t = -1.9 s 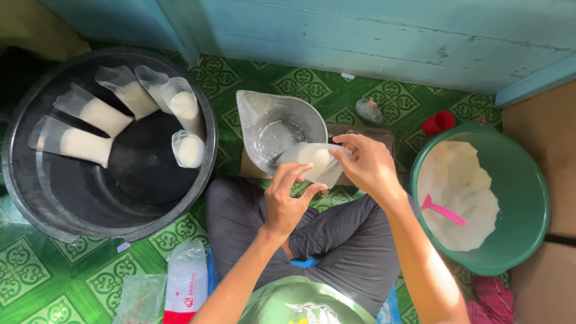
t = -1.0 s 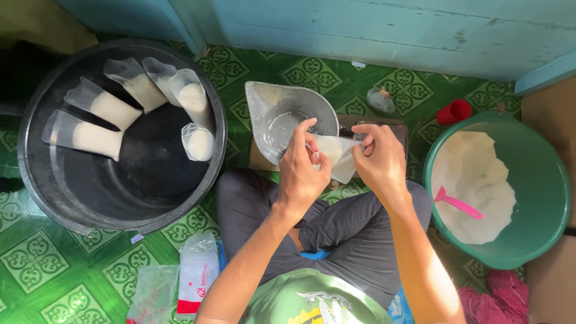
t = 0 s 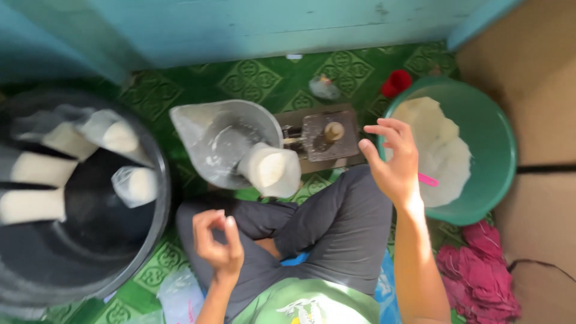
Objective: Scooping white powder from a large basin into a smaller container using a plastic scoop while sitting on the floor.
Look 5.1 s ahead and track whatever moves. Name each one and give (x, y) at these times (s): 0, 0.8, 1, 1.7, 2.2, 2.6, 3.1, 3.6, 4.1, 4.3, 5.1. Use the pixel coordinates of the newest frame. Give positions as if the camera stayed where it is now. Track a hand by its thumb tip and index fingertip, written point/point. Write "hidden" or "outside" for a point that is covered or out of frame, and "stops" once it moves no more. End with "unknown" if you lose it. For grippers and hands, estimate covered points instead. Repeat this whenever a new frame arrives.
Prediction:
pink plastic scoop: (426, 179) (413, 168) (419, 162) (412, 152) (419, 157) (425, 158) (437, 155) (376, 192) (315, 185) (302, 183) (281, 179)
left hand: (230, 220)/(223, 214) (268, 237)/(266, 231) (253, 234)/(252, 225) (244, 238)/(234, 224) stops
right hand: (363, 145)/(367, 131) (422, 178)/(421, 184) (426, 182)/(425, 181) (418, 176)/(419, 164) (426, 180)/(423, 173) (427, 178)/(434, 171) (454, 179)/(467, 162) (405, 214)/(408, 189) (344, 203)/(340, 182) (326, 199)/(324, 181) (300, 197)/(303, 179)

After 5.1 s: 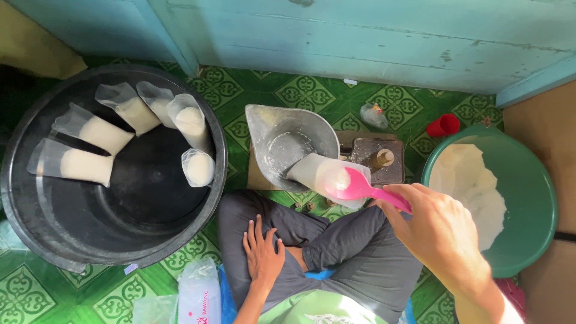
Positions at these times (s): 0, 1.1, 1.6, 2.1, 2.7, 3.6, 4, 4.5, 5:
pink plastic scoop: (367, 190) (368, 193) (388, 196) (476, 192) (466, 197) (453, 198) (459, 202) (479, 200) (491, 202)
right hand: (386, 210)/(389, 195) (387, 210)/(390, 198) (412, 214)/(413, 197) (499, 220)/(514, 200) (470, 217)/(474, 210) (458, 220)/(459, 208) (462, 228)/(461, 218) (480, 222)/(489, 213) (506, 229)/(515, 213)

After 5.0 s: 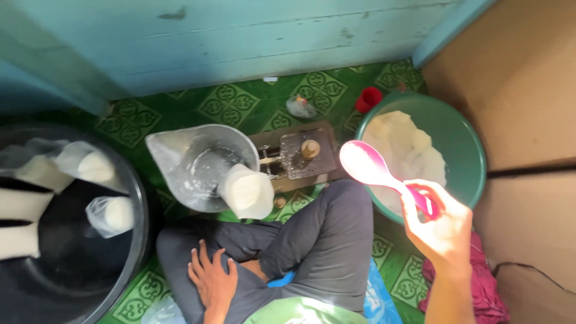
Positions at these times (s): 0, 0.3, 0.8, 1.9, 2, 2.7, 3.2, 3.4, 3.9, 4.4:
pink plastic scoop: (389, 178) (351, 205) (287, 212) (250, 205) (250, 205) (254, 211) (260, 211) (289, 207) (363, 170) (399, 173)
right hand: (407, 202)/(410, 185) (377, 229)/(375, 207) (317, 229)/(309, 209) (270, 220)/(270, 203) (268, 218)/(270, 203) (268, 222)/(271, 210) (278, 221)/(280, 210) (311, 221)/(313, 205) (382, 193)/(384, 177) (407, 193)/(410, 185)

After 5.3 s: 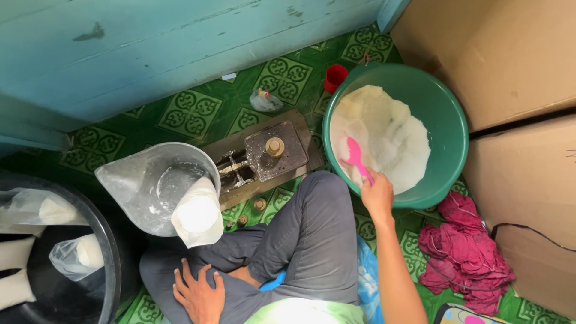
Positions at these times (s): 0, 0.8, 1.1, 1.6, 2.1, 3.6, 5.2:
pink plastic scoop: (358, 161) (370, 160) (355, 171) (267, 239) (208, 249) (192, 250) (183, 254)
right hand: (367, 180)/(367, 169) (381, 181)/(386, 168) (375, 192)/(377, 174) (297, 256)/(282, 233) (237, 263)/(226, 244) (209, 265)/(213, 242) (200, 263)/(207, 246)

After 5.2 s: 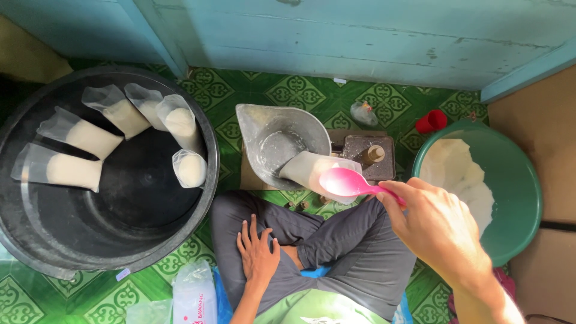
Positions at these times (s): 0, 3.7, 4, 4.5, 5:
pink plastic scoop: (363, 188) (456, 203) (421, 199) (388, 190) (377, 186)
left hand: (275, 242)/(268, 232) (376, 320)/(370, 298) (288, 277)/(273, 278) (273, 263)/(264, 290) (272, 264)/(264, 289)
right hand: (385, 198)/(386, 190) (481, 227)/(479, 204) (449, 218)/(441, 199) (412, 210)/(405, 193) (402, 206)/(395, 190)

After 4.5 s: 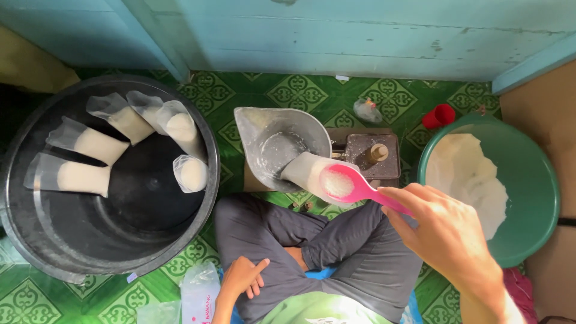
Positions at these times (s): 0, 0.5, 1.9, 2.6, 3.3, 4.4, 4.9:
pink plastic scoop: (366, 191) (355, 187) (389, 197) (468, 178) (447, 200) (456, 201) (468, 190)
left hand: (267, 263)/(258, 289) (266, 263)/(258, 287) (266, 262)/(257, 286) (261, 261)/(252, 285) (246, 263)/(237, 283) (239, 263)/(232, 282) (248, 264)/(243, 285)
right hand: (390, 210)/(383, 194) (379, 207)/(372, 191) (414, 221)/(407, 201) (477, 207)/(488, 189) (449, 223)/(451, 211) (454, 225)/(458, 216) (476, 215)/(486, 200)

